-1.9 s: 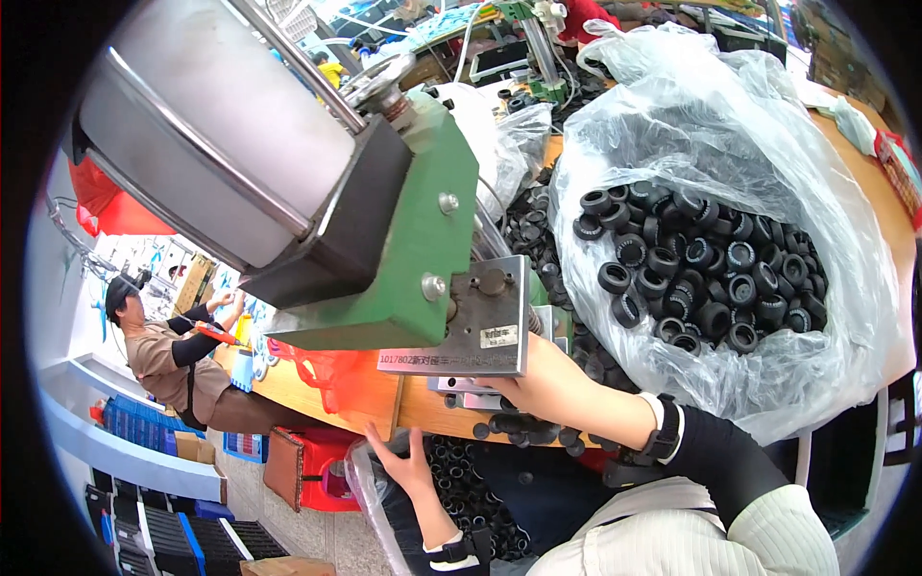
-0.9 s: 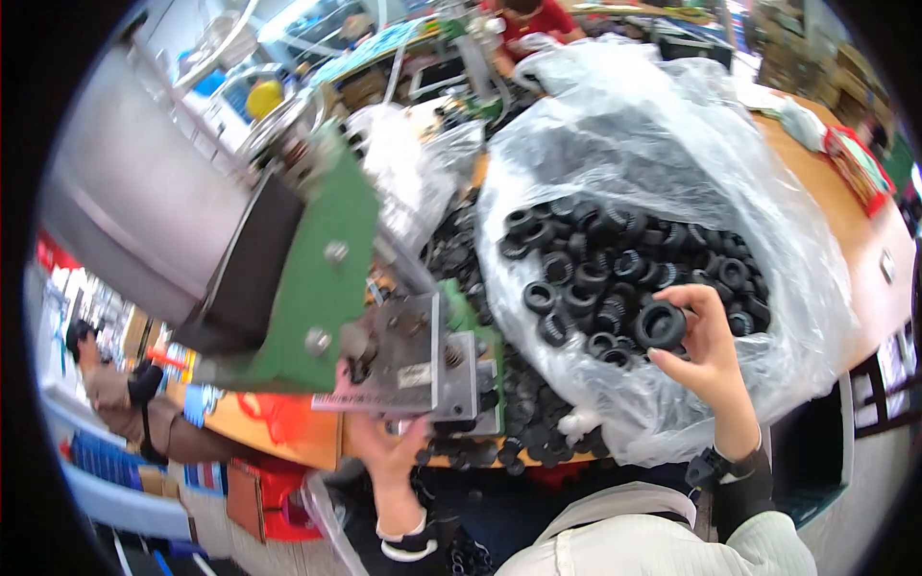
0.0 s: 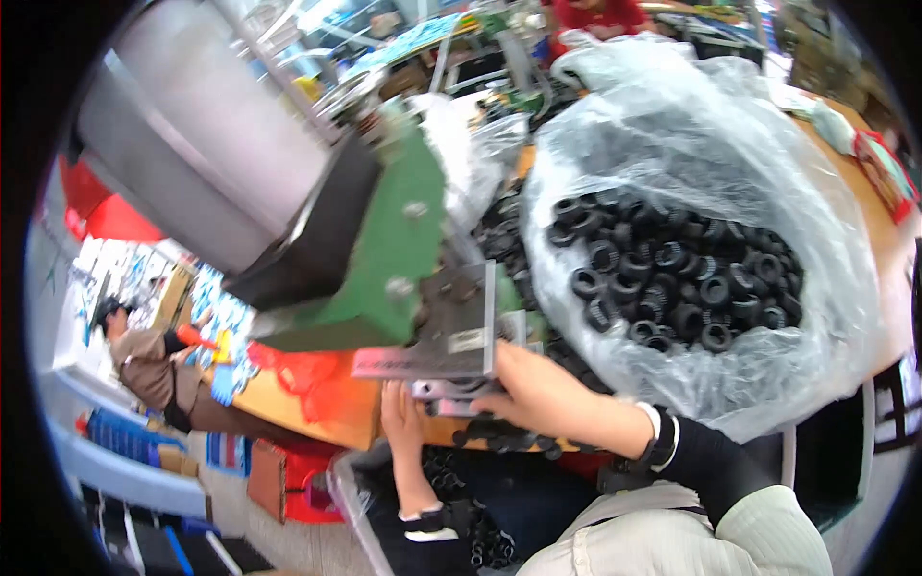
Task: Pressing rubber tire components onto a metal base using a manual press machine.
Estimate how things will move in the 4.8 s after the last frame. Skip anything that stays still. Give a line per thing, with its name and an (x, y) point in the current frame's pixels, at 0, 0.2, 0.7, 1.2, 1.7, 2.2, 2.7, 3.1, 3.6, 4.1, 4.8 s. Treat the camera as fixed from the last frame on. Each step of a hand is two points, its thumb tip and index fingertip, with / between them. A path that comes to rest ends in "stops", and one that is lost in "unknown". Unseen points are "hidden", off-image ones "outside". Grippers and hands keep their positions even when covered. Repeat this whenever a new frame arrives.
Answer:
black rubber tire: (475, 384) hidden hidden hidden (384, 481) hidden hidden hidden hidden hidden hidden
black rubber tire: hidden hidden (732, 275) (587, 382) hidden hidden hidden hidden (384, 475) hidden hidden
black rubber tire: hidden hidden hidden hidden hidden (647, 307) (648, 302) (629, 349) (468, 394) hidden hidden
left hand: (407, 401)/(395, 388) (423, 385)/(420, 374) (384, 381)/(381, 366) (419, 377)/(394, 360) (396, 467)/(356, 469) (419, 384)/(417, 370) (390, 386)/(375, 368) (458, 364)/(425, 352) (399, 461)/(362, 461) (414, 387)/(410, 374) (392, 391)/(368, 368)
right hand: (479, 404)/(470, 345) (629, 323)/(639, 276) (727, 291)/(741, 278) (585, 416)/(576, 352) (449, 406)/(443, 366) (637, 328)/(637, 295) (656, 318)/(662, 293) (641, 379)/(624, 346) (463, 398)/(451, 356) (578, 386)/(578, 327) (694, 331)/(698, 299)

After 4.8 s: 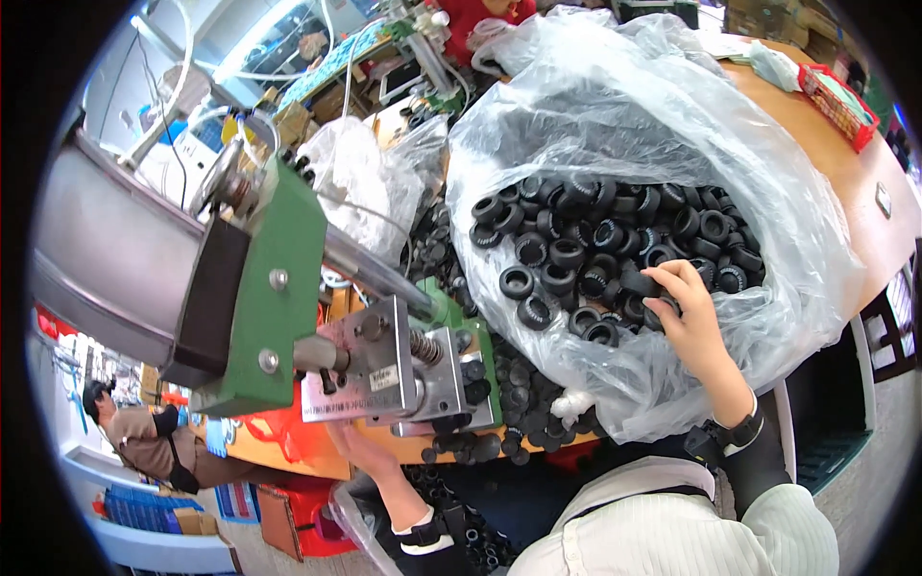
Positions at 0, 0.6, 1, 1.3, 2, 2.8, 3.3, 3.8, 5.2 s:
black rubber tire: (641, 284) (440, 395) (418, 399) hidden hidden (369, 461) hidden hidden hidden
black rubber tire: hidden hidden hidden (548, 303) (546, 308) (433, 393) hidden hidden hidden
black rubber tire: (516, 281) (516, 281) (516, 281) (516, 281) (516, 281) (516, 281) (516, 281) (533, 287) hidden
left hand: (357, 411)/(333, 392) (401, 416)/(369, 411) (388, 449)/(358, 444) (411, 377)/(407, 362) (351, 409)/(338, 395) (387, 450)/(353, 441) (402, 389)/(384, 372) (369, 395)/(364, 383) (390, 392)/(383, 380)
right hand: (649, 305)/(647, 271) (449, 422)/(446, 368) (416, 417)/(407, 368) (540, 333)/(536, 289) (546, 335)/(541, 273) (428, 407)/(408, 362) (499, 330)/(479, 284) (537, 325)/(520, 272) (497, 365)/(489, 319)

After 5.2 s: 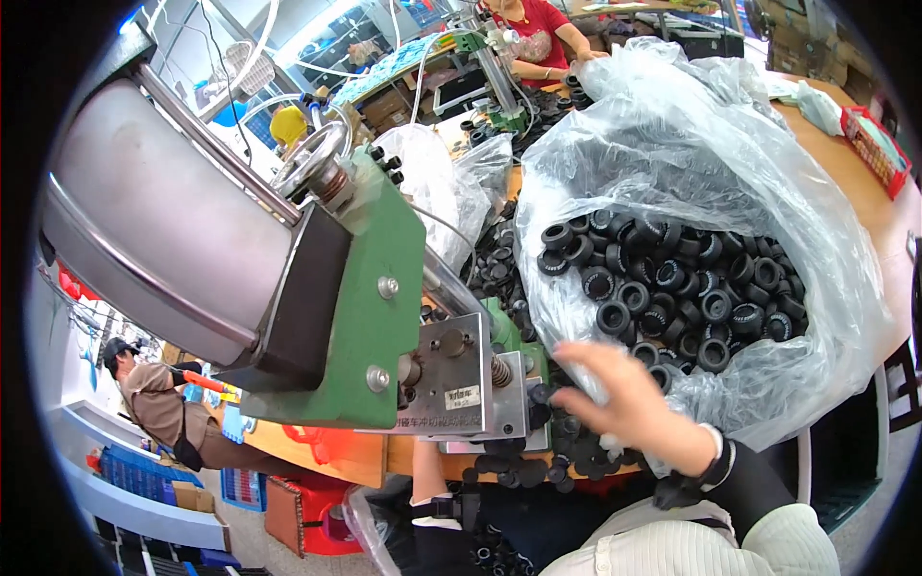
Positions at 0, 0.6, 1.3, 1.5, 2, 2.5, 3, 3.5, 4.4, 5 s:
black rubber tire: hidden hidden (425, 478) (405, 513) hidden hidden hidden hidden hidden hidden
black rubber tire: hidden (670, 310) (509, 414) hidden hidden hidden (459, 415) hidden hidden hidden
black rubber tire: hidden hidden hidden hidden hidden (683, 305) (579, 400) hidden hidden (457, 418)
left hand: (435, 405)/(428, 392) (428, 410)/(416, 395) (442, 461)/(410, 456) (410, 495)/(381, 498) (430, 399)/(427, 384) (416, 421)/(411, 404) (476, 396)/(443, 381) (409, 473)/(384, 465) (423, 406)/(418, 392) (476, 398)/(445, 384)
right hand: (567, 394)/(567, 348) (658, 338)/(668, 285) (507, 443)/(503, 389) (469, 437)/(461, 395) (636, 334)/(638, 293) (671, 328)/(694, 305) (578, 430)/(583, 370) (476, 429)/(463, 400) (616, 302)/(609, 286) (583, 425)/(576, 364)

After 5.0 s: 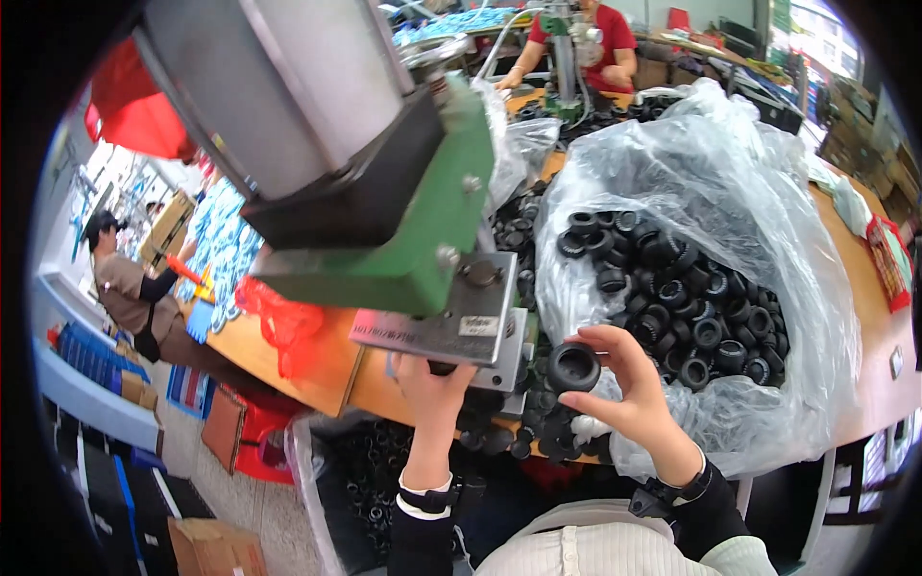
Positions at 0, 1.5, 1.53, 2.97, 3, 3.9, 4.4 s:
black rubber tire: (573, 367) (469, 354) (469, 357) hidden hidden hidden hidden
black rubber tire: hidden (687, 341) (684, 346) hidden hidden (379, 407) hidden
black rubber tire: hidden hidden hidden (623, 299) (624, 300) (488, 377) (470, 374)
left hand: (465, 351)/(440, 329) (459, 358)/(429, 327) (484, 362)/(447, 326) (409, 339)/(406, 326) (413, 339)/(410, 325) (400, 402)/(376, 382) (399, 352)/(404, 348)
right hand: (567, 398)/(576, 339) (686, 354)/(687, 324) (682, 359)/(681, 328) (602, 315)/(615, 285) (605, 317)/(618, 291) (481, 391)/(489, 340) (592, 317)/(601, 281)

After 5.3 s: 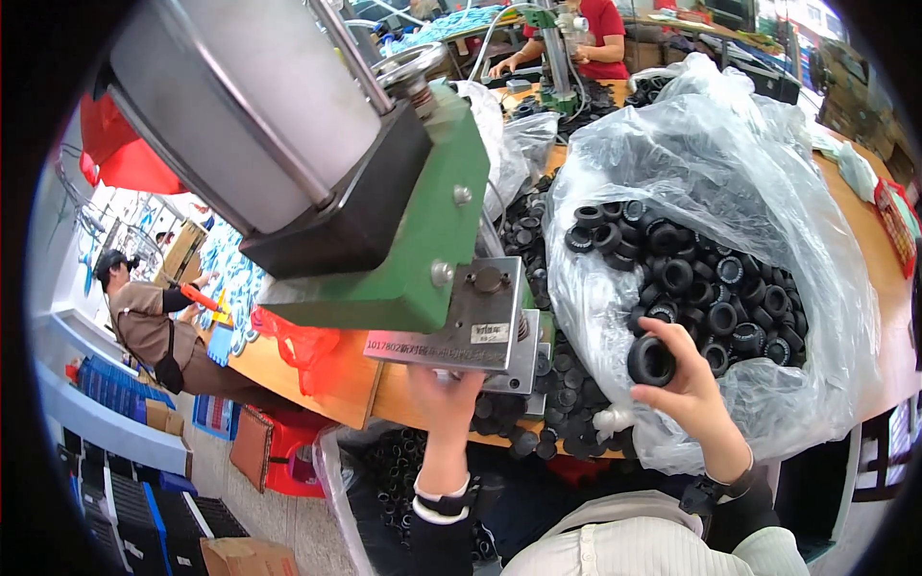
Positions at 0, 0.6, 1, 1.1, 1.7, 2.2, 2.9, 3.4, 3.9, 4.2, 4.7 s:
black rubber tire: (452, 374) (376, 442) hidden hidden hidden hidden hidden hidden hidden hidden hidden
black rubber tire: (651, 360) hidden hidden hidden hidden (439, 380) hidden hidden hidden hidden hidden
black rubber tire: hidden hidden hidden hidden (673, 355) (515, 370) hidden hidden (453, 374) (402, 447) hidden
black rubber tire: hidden hidden hidden hidden hidden hidden hidden (647, 370) (678, 359) (510, 380) hidden
left hand: (475, 357)/(438, 329) (394, 433)/(355, 424) (441, 360)/(427, 339) (439, 360)/(428, 341) (417, 377)/(398, 350) (455, 381)/(431, 360) (429, 376)/(430, 369) (389, 392)/(378, 367) (472, 358)/(444, 338) (418, 437)/(383, 425) (417, 391)/(415, 372)
right hand: (629, 400)/(640, 320) (466, 382)/(464, 351) (620, 323)/(622, 280) (665, 318)/(651, 283) (669, 385)/(678, 329) (517, 404)/(515, 344) (609, 382)/(638, 309) (651, 379)/(643, 353) (668, 389)/(674, 322) (505, 406)/(508, 340) (589, 388)/(601, 332)

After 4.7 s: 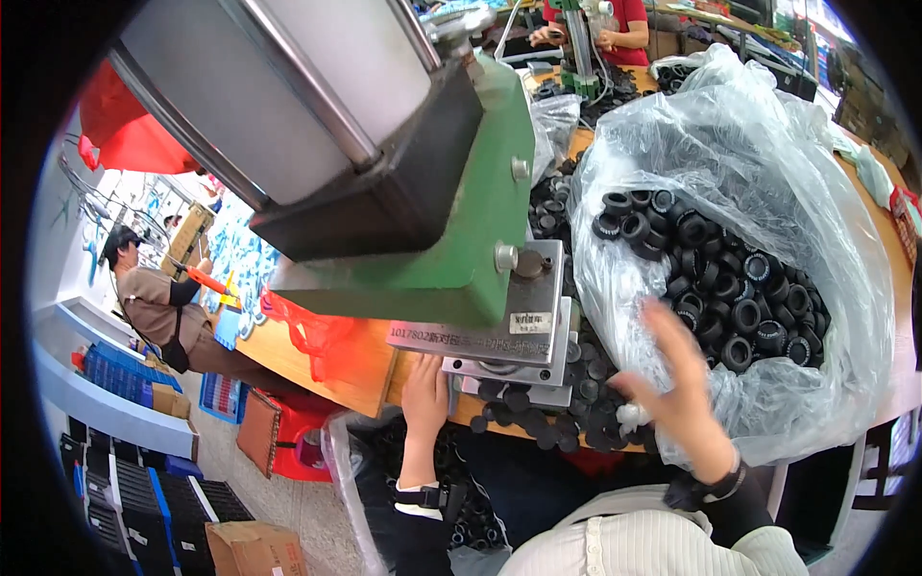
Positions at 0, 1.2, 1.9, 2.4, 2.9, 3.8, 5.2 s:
black rubber tire: hidden (626, 383) (511, 352) (515, 342) (519, 334) (403, 426) hidden
black rubber tire: hidden hidden hidden hidden hidden (518, 368) (482, 365)
left hand: (442, 374)/(439, 355) (536, 350)/(495, 334) (456, 354)/(426, 333) (458, 347)/(434, 330) (547, 332)/(518, 305) (417, 420)/(376, 412) (505, 355)/(472, 337)
right hand: (627, 379)/(644, 321) (624, 400)/(625, 351) (511, 373)/(511, 338) (735, 340)/(738, 312) (737, 320)/(748, 287) (517, 380)/(509, 340) (589, 415)/(597, 349)

